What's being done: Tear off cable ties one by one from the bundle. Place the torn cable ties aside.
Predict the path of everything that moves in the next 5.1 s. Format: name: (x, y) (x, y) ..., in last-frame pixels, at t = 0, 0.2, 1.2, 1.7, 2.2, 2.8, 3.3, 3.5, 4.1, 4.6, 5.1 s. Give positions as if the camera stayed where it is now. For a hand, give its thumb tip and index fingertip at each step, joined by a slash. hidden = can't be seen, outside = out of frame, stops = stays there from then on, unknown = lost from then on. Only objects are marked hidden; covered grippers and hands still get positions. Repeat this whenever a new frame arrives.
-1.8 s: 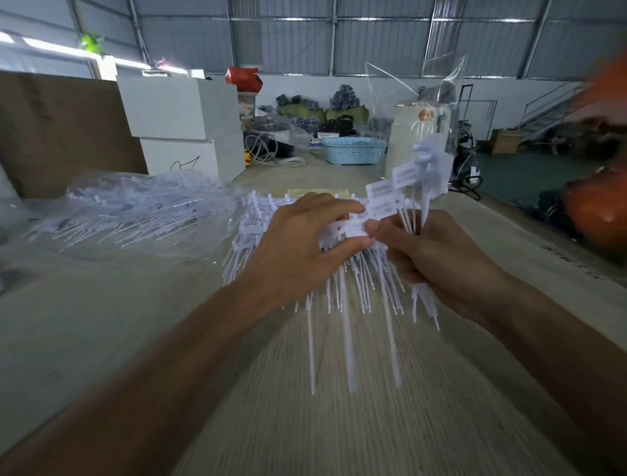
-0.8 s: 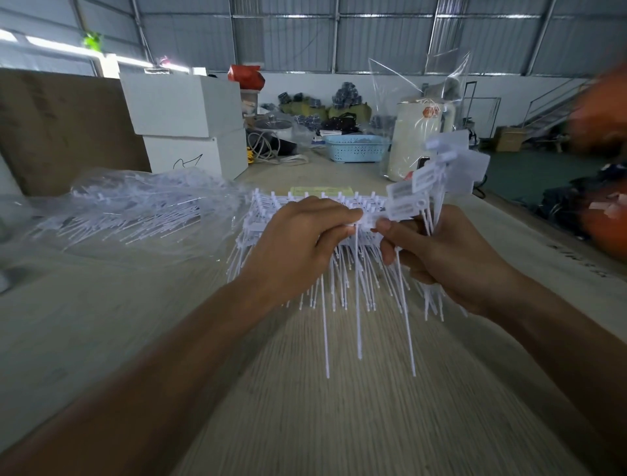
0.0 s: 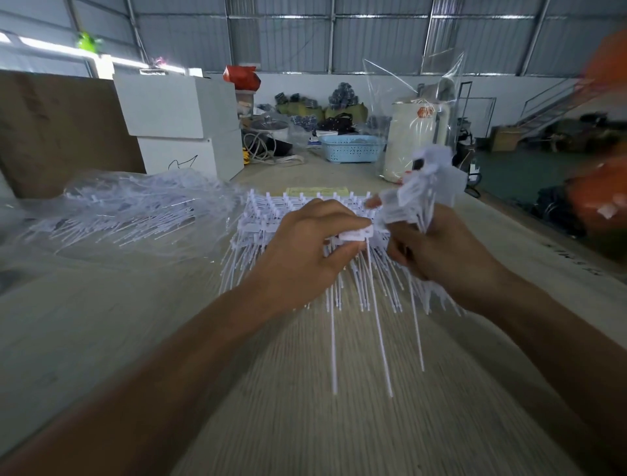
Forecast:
bunch of white cable ties: (421, 211) (414, 211) (415, 212) (428, 202) (426, 204) (399, 213) (400, 208) (422, 200) (425, 198) (384, 197) (377, 183)
short strip of white cable ties: (361, 234) (361, 227) (363, 236) (363, 216) (362, 221) (353, 210) hidden hidden hidden hidden hidden
left hand: (356, 239)/(366, 219) (348, 229)/(363, 208) (346, 228)/(353, 236) (347, 220)/(364, 233) (336, 225)/(352, 212) (351, 215)/(359, 209) (345, 205)/(353, 210) (360, 209)/(371, 207) (414, 245)/(410, 275) (366, 231)/(379, 247) (364, 229)/(372, 251)
right hand: (385, 212)/(378, 238) (379, 220)/(390, 249) (380, 218)/(374, 228) (392, 207)/(395, 226) (382, 211)/(374, 230) (366, 215)/(363, 230) (355, 215)/(355, 226) (384, 191)/(382, 201) (409, 180)/(380, 195) (354, 216)/(334, 239) (360, 198)/(339, 211)

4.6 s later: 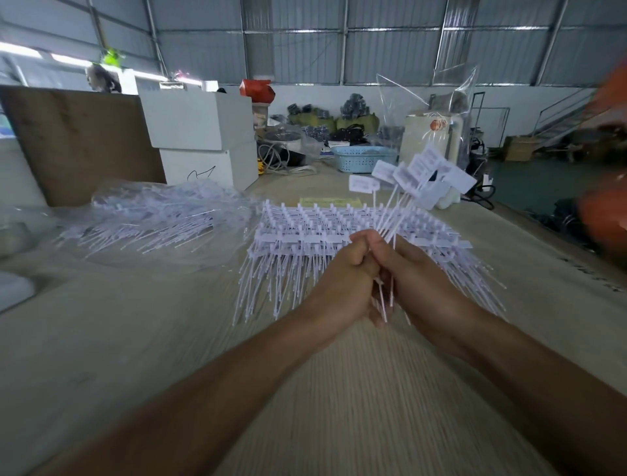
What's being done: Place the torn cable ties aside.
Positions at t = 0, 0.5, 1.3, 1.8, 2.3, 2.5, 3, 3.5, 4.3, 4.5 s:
bunch of white cable ties: (400, 211) (392, 197) (147, 235) (158, 240) (207, 202) hidden hidden hidden hidden hidden
clear plastic bag of cable ties: (159, 221) (159, 221) (148, 216) (149, 220) (154, 206) (151, 205) (154, 220) stops
long strip of white cable ties: (338, 238) (338, 238) (338, 238) (338, 238) (338, 238) (338, 238) (338, 238) (344, 236) (347, 238) (352, 224)
left hand: (381, 244)/(394, 259) (379, 242)/(387, 263) (122, 263)/(131, 285) (125, 271)/(139, 286) (183, 210)/(185, 216) (216, 209)/(215, 207) (215, 217)/(231, 219) (278, 209)/(289, 197) (254, 220)/(267, 220) (255, 208)/(261, 206)
right hand: (370, 229)/(350, 251) (376, 212)/(355, 224) (237, 222)/(235, 188) (235, 198)/(237, 198) (229, 146)/(215, 151) (219, 140)/(209, 146) (278, 195)/(269, 182) (410, 246)/(413, 222) (448, 230)/(435, 223) (449, 232)/(438, 222)

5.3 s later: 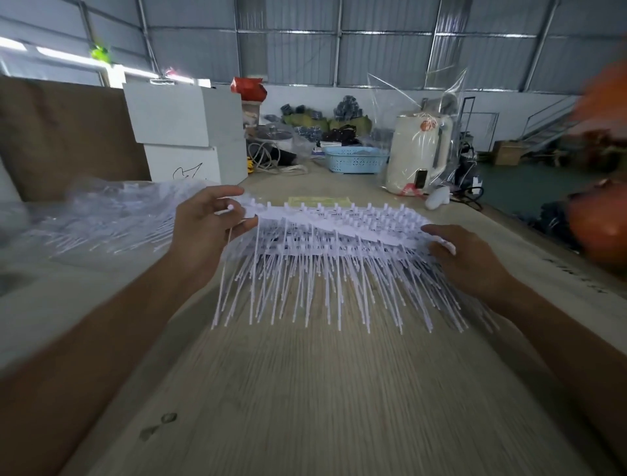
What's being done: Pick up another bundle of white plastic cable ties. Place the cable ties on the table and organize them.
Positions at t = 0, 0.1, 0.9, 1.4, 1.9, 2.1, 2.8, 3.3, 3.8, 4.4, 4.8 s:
long strip of white cable ties: (340, 226) (339, 224) (383, 253) (402, 291) (410, 291) (409, 299) (442, 309) (404, 313) (415, 302) (417, 305) (437, 293)
bunch of white cable ties: hidden hidden hidden hidden hidden hidden (209, 215) (305, 258) (307, 261) (293, 256) (269, 279)
left hand: (242, 216)/(244, 197) (249, 215)/(252, 196) (282, 218)/(289, 221) (315, 228)/(310, 249) (300, 251)/(287, 255) (303, 246)/(284, 255) (255, 192)/(234, 204) (333, 229)/(339, 247) (337, 256)/(342, 251) (328, 248)/(326, 256) (318, 259)/(308, 272)
right hand: (435, 243)/(423, 238) (436, 226)/(420, 216) (405, 229)/(388, 235) (331, 258)/(334, 263) (317, 262)/(320, 264) (315, 259)/(323, 272) (381, 238)/(387, 259) (335, 268)/(342, 250) (337, 265)/(348, 248) (342, 269)/(356, 286) (340, 274)/(350, 285)

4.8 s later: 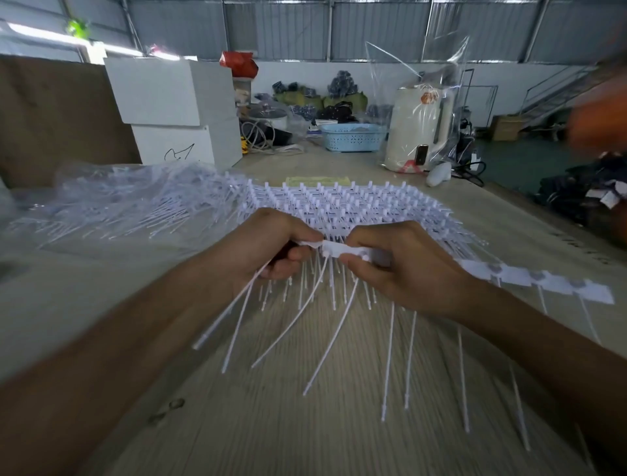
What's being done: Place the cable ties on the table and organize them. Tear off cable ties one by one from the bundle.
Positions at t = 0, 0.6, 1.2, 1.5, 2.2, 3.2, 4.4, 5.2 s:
long strip of white cable ties: (451, 268) (433, 277) (429, 278) (432, 280) (422, 284) (417, 281) (426, 279) (444, 256)
bunch of white cable ties: (271, 260) (273, 255) (307, 250) (308, 249) (304, 243) (303, 246) (297, 243) (277, 228)
left hand: (321, 238)/(312, 251) (321, 267)/(299, 268) (341, 225)/(358, 233) (353, 230)/(348, 237) (344, 229)/(336, 241) (335, 237)/(338, 242) (334, 238)/(333, 239) (317, 218)/(322, 206)
right hand: (344, 253)/(354, 264) (348, 277)/(348, 284) (349, 249)/(358, 248) (343, 255)/(354, 242) (353, 264)/(369, 274) (357, 262)/(349, 270) (359, 257)/(371, 267) (404, 224)/(411, 237)

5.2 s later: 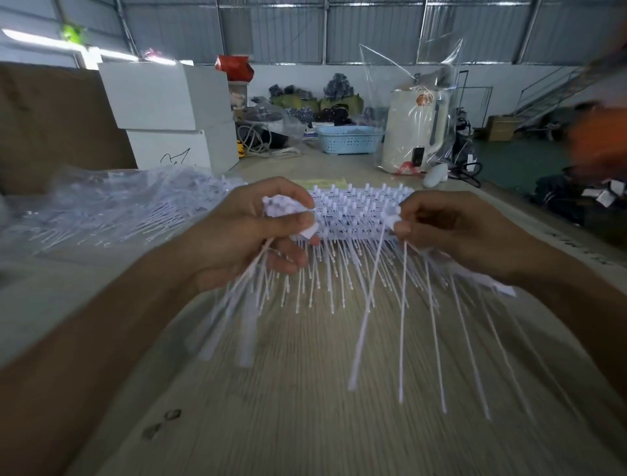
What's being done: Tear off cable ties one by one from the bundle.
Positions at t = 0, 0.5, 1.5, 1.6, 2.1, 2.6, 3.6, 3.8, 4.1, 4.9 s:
long strip of white cable ties: (441, 259) (417, 262) (404, 262) (406, 263) (414, 266) (430, 278) (397, 254) (400, 263) (403, 257) (421, 267)
bunch of white cable ties: (272, 234) (297, 235) (307, 218) (310, 218) (309, 220) (331, 248) (322, 215) (324, 223) (317, 214) (328, 228)
left hand: (312, 223)/(317, 210) (329, 227)/(334, 246) (342, 213)/(334, 243) (346, 216)/(334, 251) (343, 242)/(316, 253) (360, 271)/(334, 297) (347, 205)/(355, 246) (364, 236)/(345, 264) (347, 223)/(342, 252) (360, 253)/(326, 275)
right hand: (400, 228)/(407, 240) (365, 233)/(365, 240) (359, 241)/(362, 249) (362, 242)/(369, 254) (361, 256)/(368, 260) (385, 279)/(377, 283) (355, 231)/(362, 232) (352, 240)/(358, 226) (359, 246)/(366, 253) (384, 271)/(388, 282)

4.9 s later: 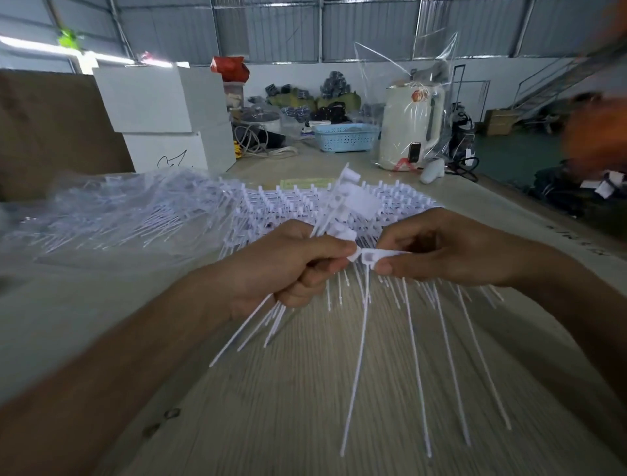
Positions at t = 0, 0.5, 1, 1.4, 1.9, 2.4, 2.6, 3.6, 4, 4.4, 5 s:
long strip of white cable ties: (416, 262) (436, 249) (383, 252) (391, 248) (387, 253) (382, 252) (383, 251) (399, 230) (365, 251) stops
bunch of white cable ties: (323, 226) (296, 215) (315, 216) (314, 217) (305, 217) (297, 215) (299, 216) (263, 202) (317, 222) (297, 213) (294, 218)
left hand: (356, 250)/(322, 272) (330, 220)/(315, 256) (344, 216)/(342, 260) (345, 224)/(348, 258) (340, 232)/(343, 255) (339, 220)/(317, 250) (349, 226)/(326, 251) (299, 202)/(299, 232) (347, 213)/(350, 252) (334, 219)/(323, 251) (332, 238)/(315, 259)
right hand: (380, 267)/(384, 278) (399, 245)/(397, 254) (348, 242)/(344, 241) (361, 234)/(357, 230) (371, 244)/(367, 235) (361, 243)/(370, 259) (360, 241)/(368, 255) (385, 215)/(387, 223) (350, 248)/(358, 237) (355, 249)/(355, 251) (350, 253)/(355, 263)

